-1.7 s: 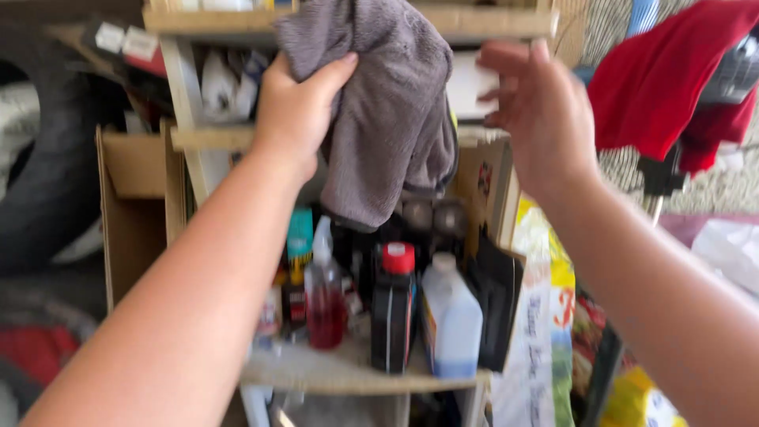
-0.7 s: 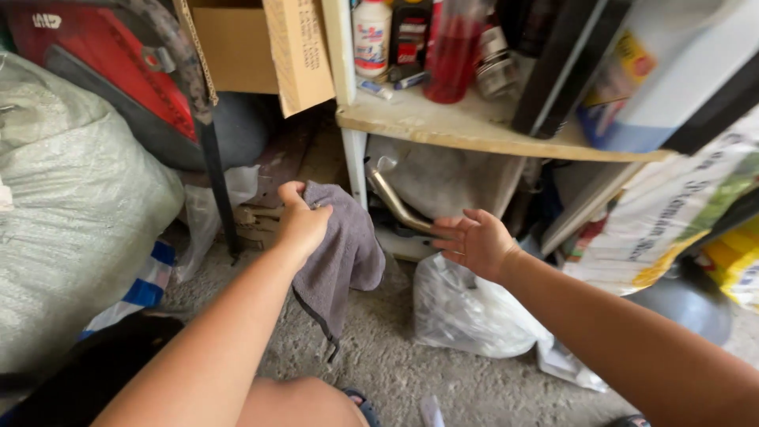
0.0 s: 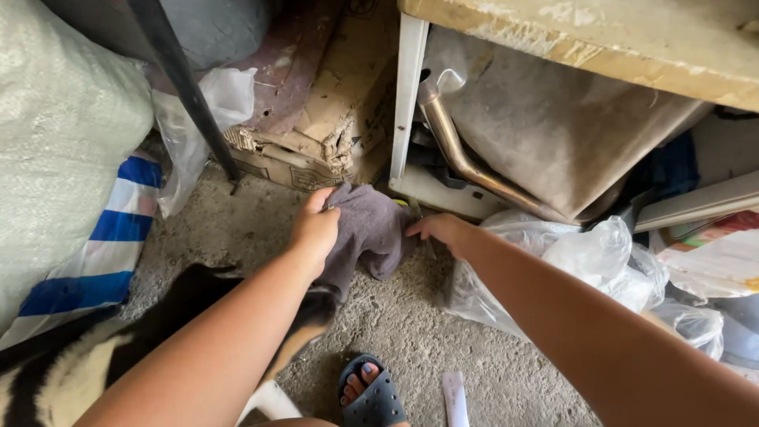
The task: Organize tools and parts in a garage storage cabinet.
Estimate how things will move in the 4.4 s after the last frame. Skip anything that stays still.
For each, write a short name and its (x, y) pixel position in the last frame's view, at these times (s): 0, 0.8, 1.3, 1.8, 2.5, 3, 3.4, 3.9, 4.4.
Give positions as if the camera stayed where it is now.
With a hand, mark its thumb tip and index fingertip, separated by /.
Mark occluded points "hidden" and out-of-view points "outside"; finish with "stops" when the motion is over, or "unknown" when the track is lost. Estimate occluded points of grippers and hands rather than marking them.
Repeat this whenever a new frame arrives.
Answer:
gray and yellow microfiber cloth: (359, 235) (442, 203) (395, 223) (408, 240) stops
small clear plastic wrapper: hidden (653, 249) (728, 297) outside hidden hidden hidden hidden hidden
Sonthai logo sticker: (455, 400) (455, 400) (455, 400) (455, 400) (455, 400) (455, 400) (455, 400) (510, 348) (710, 347)
small clear bag with brown scraps: (688, 330) (688, 330) (688, 330) (738, 410) (701, 397) (744, 391) outside stops
left hand: (340, 209)/(343, 191) (455, 207)/(479, 202) (484, 262)/(476, 235) (728, 406)/(721, 368) (679, 349)/(691, 337) (672, 339)/(680, 314) (610, 306)/(620, 314) (581, 288)/(587, 294) (729, 321)/(731, 302)
right hand: (421, 237)/(408, 230) (671, 305)/(653, 282) (751, 319)/outside outside (670, 387)/(655, 369) (661, 368)/(667, 368) outside (542, 392)/(525, 370) outside

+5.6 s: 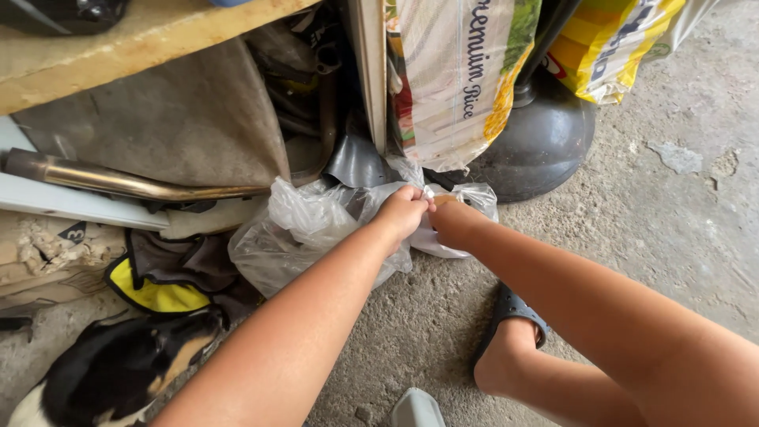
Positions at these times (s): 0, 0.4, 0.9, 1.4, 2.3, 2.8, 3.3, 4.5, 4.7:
small clear bag with brown scraps: (460, 221) (460, 237) (460, 237) hidden hidden hidden hidden hidden hidden
left hand: (428, 200)/(432, 204) (390, 199)/(399, 187) (352, 173)/(368, 162) unknown
right hand: (441, 234)/(439, 228) (458, 241)/(463, 235) (460, 181)/(467, 171) unknown

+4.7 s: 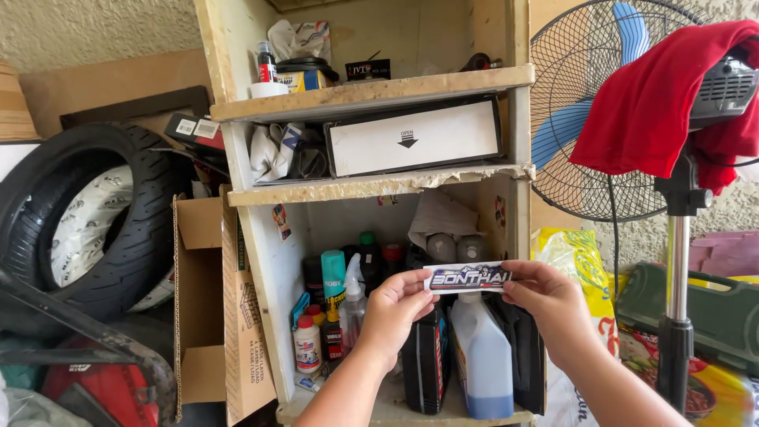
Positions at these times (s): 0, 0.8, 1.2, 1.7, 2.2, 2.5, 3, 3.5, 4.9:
Sonthai logo sticker: (467, 278) (422, 259) (416, 246) (422, 244) (385, 269) (385, 269) (341, 280) (300, 253) (335, 245)
anime card with beige back: (499, 211) hidden hidden (489, 226) (377, 259) (363, 282) (279, 278) (237, 254) (274, 247)
orange and blue anime card: (281, 221) (281, 221) (281, 221) (281, 221) (281, 221) (281, 221) (281, 221) hidden (319, 231)
left hand: (428, 291)/(432, 274) (393, 278)/(392, 259) (390, 266)/(388, 249) (395, 265)/(394, 247) (367, 273)/(375, 267) (378, 288)/(381, 281) (310, 285)/(316, 286) (269, 274)/(282, 278) (296, 262)/(313, 263)
right hand: (509, 286)/(505, 267) (483, 218)/(487, 206) (496, 209)/(495, 200) (497, 215)/(487, 209) (437, 277)/(426, 267) (419, 298)/(408, 295) (320, 266)/(317, 262) (270, 203)/(268, 191) (343, 217)/(344, 212)

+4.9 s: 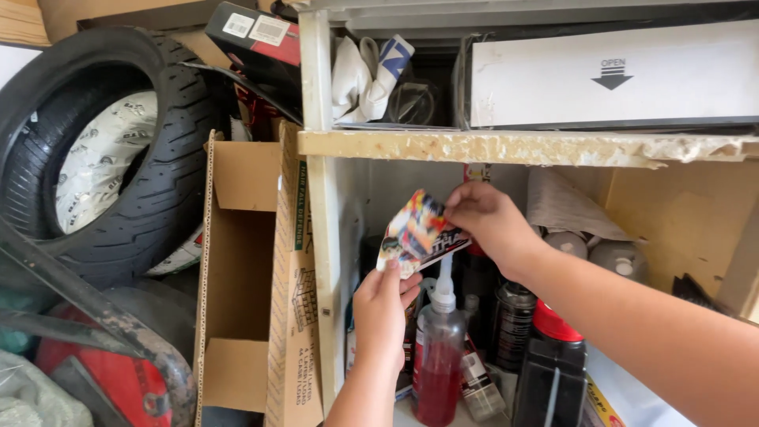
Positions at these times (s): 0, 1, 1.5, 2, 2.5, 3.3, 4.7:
Sonthai logo sticker: (441, 247) (469, 204) (470, 211) (464, 213) (455, 216) hidden outside
orange and blue anime card: (420, 224) (436, 192) (437, 200) (430, 202) (415, 212) hidden hidden
red, white and yellow cartoon card: (477, 173) (477, 173) (483, 168) (479, 168) (514, 195) outside hidden
left hand: (389, 263)/(406, 265) (428, 207)/(433, 216) (431, 214)/(437, 224) (425, 216)/(431, 225) (414, 231)/(419, 243) outside outside
right hand: (454, 209)/(455, 203) (494, 176)/(497, 165) (497, 172)/(507, 160) (476, 155)/(488, 153) (543, 183)/(540, 184) outside outside

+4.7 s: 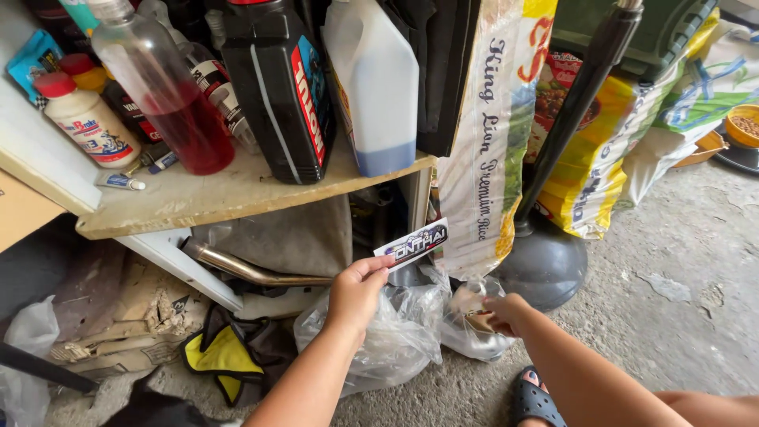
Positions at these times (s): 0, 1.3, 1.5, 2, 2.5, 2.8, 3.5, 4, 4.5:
Sonthai logo sticker: (413, 246) (365, 186) (348, 122) hidden hidden hidden hidden hidden hidden
left hand: (387, 271)/(393, 262) (284, 227)/(274, 203) (263, 149)/(253, 127) unknown
right hand: (485, 301)/(489, 312) (415, 173)/(418, 134) (368, 146)/(382, 96) unknown

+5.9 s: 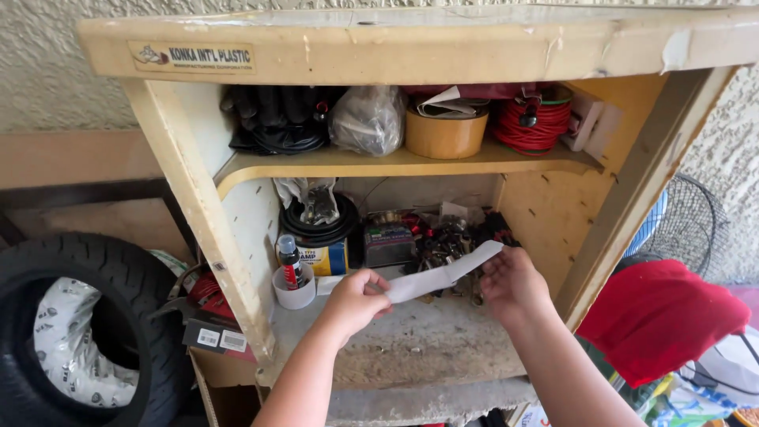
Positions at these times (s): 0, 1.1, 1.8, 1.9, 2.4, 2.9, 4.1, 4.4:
Sonthai logo sticker: (474, 260) (429, 237) (421, 154) (419, 148) hidden hidden hidden hidden
left hand: (387, 302)/(387, 291) (405, 238)/(407, 239) (402, 154)/(391, 149) (398, 142)/(383, 136) (390, 133)/(382, 132) (380, 137)/(374, 137) (375, 171)/(377, 168) (402, 242)/(400, 236)
right hand: (505, 248)/(498, 250) (464, 231)/(460, 230) (445, 151)/(452, 152) (444, 141)/(452, 139) (439, 136)/(445, 135) (423, 162)/(435, 140) (423, 162)/(435, 142) (446, 179)/(446, 167)

